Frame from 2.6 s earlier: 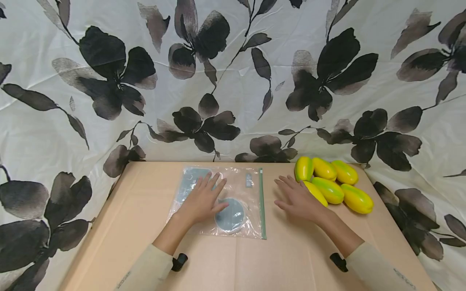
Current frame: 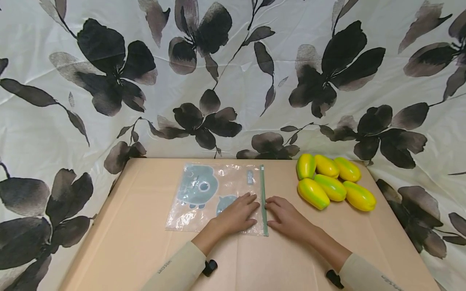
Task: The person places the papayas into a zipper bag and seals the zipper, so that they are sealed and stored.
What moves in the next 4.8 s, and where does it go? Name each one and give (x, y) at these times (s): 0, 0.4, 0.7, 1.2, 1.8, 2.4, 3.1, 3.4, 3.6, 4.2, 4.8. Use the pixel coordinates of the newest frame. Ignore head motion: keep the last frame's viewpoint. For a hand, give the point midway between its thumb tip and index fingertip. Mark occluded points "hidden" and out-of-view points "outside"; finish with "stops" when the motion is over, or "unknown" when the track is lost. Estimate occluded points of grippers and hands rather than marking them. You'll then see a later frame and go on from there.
left hand: (257, 214) (257, 213) (257, 211) (258, 205) (260, 206) (258, 205) (256, 202) (255, 202) (256, 202) (258, 204) (257, 206)

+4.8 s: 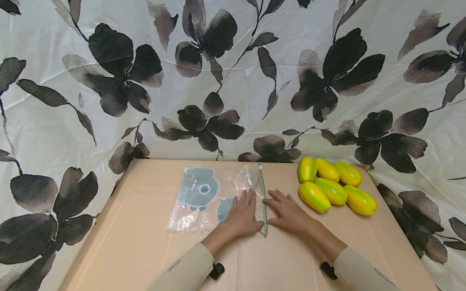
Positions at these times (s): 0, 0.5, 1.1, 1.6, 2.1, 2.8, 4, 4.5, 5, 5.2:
right hand: (263, 212) (263, 201) (263, 201) (263, 198) (263, 197) (262, 197) (262, 196) (262, 197) (264, 195) (269, 192)

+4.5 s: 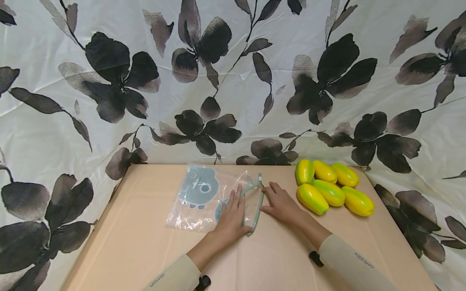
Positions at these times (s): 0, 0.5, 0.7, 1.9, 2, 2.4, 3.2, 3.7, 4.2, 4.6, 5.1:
yellow-green papaya: (312, 199) (312, 199) (312, 199) (312, 199) (312, 199) (310, 199) (305, 201) (304, 198) (292, 194) (283, 194) (268, 195)
right hand: (260, 200) (262, 198) (267, 195) (307, 196) (307, 196) (305, 199) (300, 200) (299, 198) (293, 193) (284, 194) (271, 195)

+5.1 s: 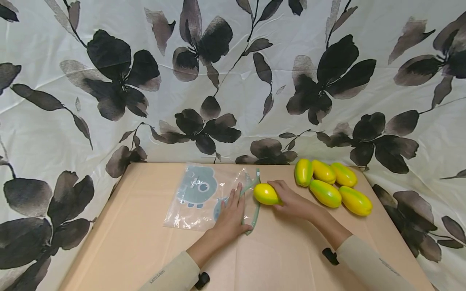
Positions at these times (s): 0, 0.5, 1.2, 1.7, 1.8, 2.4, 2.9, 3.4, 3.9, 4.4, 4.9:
yellow-green papaya: (267, 194) (261, 194) (251, 191) (246, 187) (244, 187) (239, 184) stops
right hand: (270, 194) (264, 195) (259, 192) (257, 189) (256, 189) (252, 189) (262, 188) (286, 189) (315, 187) (319, 193) (316, 195)

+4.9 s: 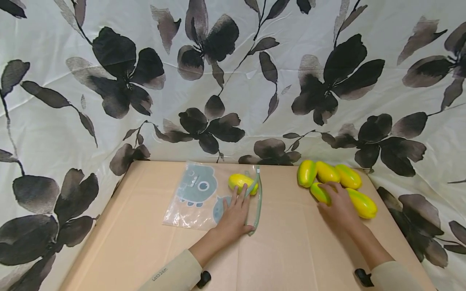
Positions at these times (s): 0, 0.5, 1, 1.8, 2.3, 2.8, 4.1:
yellow-green papaya: (325, 196) (324, 196) (324, 194) (299, 192) (281, 189) (273, 187) (256, 193)
right hand: (320, 196) (321, 197) (324, 196) (301, 193) (283, 190) (276, 188) (261, 194)

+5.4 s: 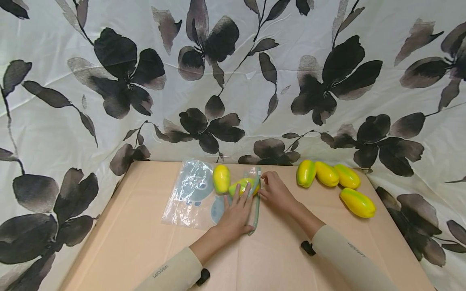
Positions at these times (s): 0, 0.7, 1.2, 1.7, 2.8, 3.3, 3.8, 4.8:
yellow-green papaya: (358, 203) (358, 203) (358, 203) (358, 203) (355, 198) (354, 199) (343, 190) (299, 185)
right hand: (259, 185) (264, 183) (288, 186) (320, 189) (360, 198) (358, 200) (347, 191) (302, 186)

